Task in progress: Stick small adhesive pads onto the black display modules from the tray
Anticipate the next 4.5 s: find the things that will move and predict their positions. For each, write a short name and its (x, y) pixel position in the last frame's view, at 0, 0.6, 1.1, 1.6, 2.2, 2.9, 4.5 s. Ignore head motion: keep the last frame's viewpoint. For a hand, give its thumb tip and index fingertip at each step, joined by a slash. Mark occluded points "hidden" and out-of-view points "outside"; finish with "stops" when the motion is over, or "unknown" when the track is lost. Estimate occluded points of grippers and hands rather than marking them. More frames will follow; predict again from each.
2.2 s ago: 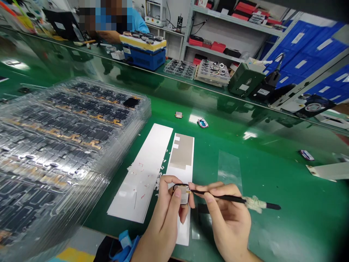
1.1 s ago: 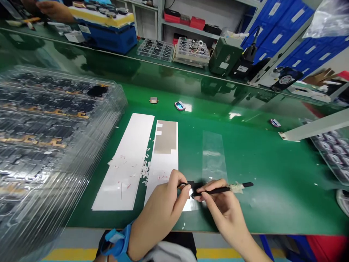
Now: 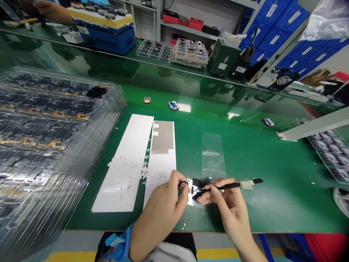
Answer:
black tweezers with taped handle: (229, 186) (247, 205) (245, 220) (237, 207) (232, 206) (230, 205) (201, 102)
black display module with orange flex cable: (183, 185) (172, 188) (171, 186) (174, 180) (172, 179) (172, 177) (197, 107)
left hand: (186, 186)/(185, 187) (181, 185)/(191, 178) (179, 185)/(190, 180) (177, 182)/(184, 156) (177, 182)/(181, 156) (175, 180)/(182, 156) unknown
right hand: (214, 188)/(217, 186) (208, 193)/(215, 199) (210, 200)/(219, 208) (203, 191)/(209, 196) (196, 188)/(200, 193) (198, 188)/(202, 193) (196, 106)/(199, 104)

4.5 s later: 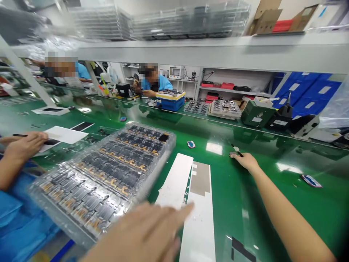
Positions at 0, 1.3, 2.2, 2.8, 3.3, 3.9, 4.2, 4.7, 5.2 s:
black tweezers with taped handle: (237, 151) (224, 261) (209, 200) (213, 244) (216, 216) (219, 212) (221, 219) (222, 222) (235, 190)
black display module with orange flex cable: (233, 154) (219, 153) stops
black display module with orange flex cable: hidden (195, 226) (203, 240) (190, 216) (189, 219) (192, 221) (193, 223) (193, 223) (206, 215)
right hand: (232, 153)/(235, 152) (211, 232)/(209, 231) (200, 200)/(204, 209) (204, 215)/(197, 210) (205, 213)/(202, 217) (199, 213)/(200, 228) (198, 216)/(200, 227) (199, 217)/(202, 231) (224, 185)/(218, 191)

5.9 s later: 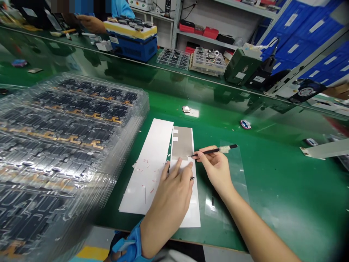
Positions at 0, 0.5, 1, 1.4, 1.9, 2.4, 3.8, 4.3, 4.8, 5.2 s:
black tweezers with taped handle: (214, 151) (232, 155) (231, 164) (235, 179) (236, 184) (236, 183) (220, 193) (213, 105) (223, 118) (247, 193)
black display module with orange flex cable: (192, 178) (181, 180) (179, 184) (178, 181) (182, 182) (181, 182) (187, 189) (206, 111) (201, 126) (208, 205)
small grey square adhesive pad: (189, 155) (197, 157) (193, 169) (185, 180) (185, 185) (185, 185) (189, 194) hidden hidden hidden
left hand: (189, 179)/(195, 179) (182, 172)/(183, 171) (184, 176)/(180, 177) (179, 175)/(179, 175) (177, 174)/(181, 176) (177, 174)/(181, 176) (182, 180)/(185, 176) unknown
right hand: (197, 151)/(200, 152) (217, 152)/(219, 152) (214, 164)/(217, 163) (211, 177)/(215, 177) (210, 180)/(215, 181) (208, 179)/(213, 180) (186, 189)/(193, 187) (205, 103)/(206, 102) (203, 121)/(204, 125) (238, 198)/(234, 204)

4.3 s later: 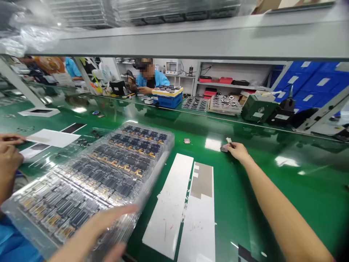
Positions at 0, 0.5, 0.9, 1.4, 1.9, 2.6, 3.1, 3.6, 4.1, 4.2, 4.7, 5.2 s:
black tweezers with taped handle: (231, 143) (239, 159) (275, 253) outside outside outside outside outside outside outside outside outside
black display module with orange flex cable: (224, 148) (218, 165) (230, 260) outside outside outside outside (217, 254) (219, 240) stops
right hand: (223, 141)/(224, 140) (220, 161)/(222, 164) (262, 255)/outside outside outside outside outside outside outside outside (251, 260)/outside (251, 261)/outside

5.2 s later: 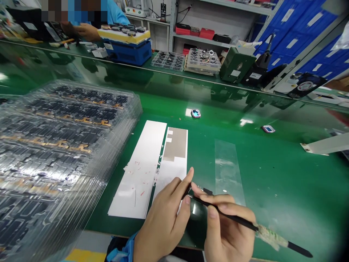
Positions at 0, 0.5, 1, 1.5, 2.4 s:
black tweezers with taped handle: (248, 225) (247, 222) (245, 218) (244, 214) (244, 220)

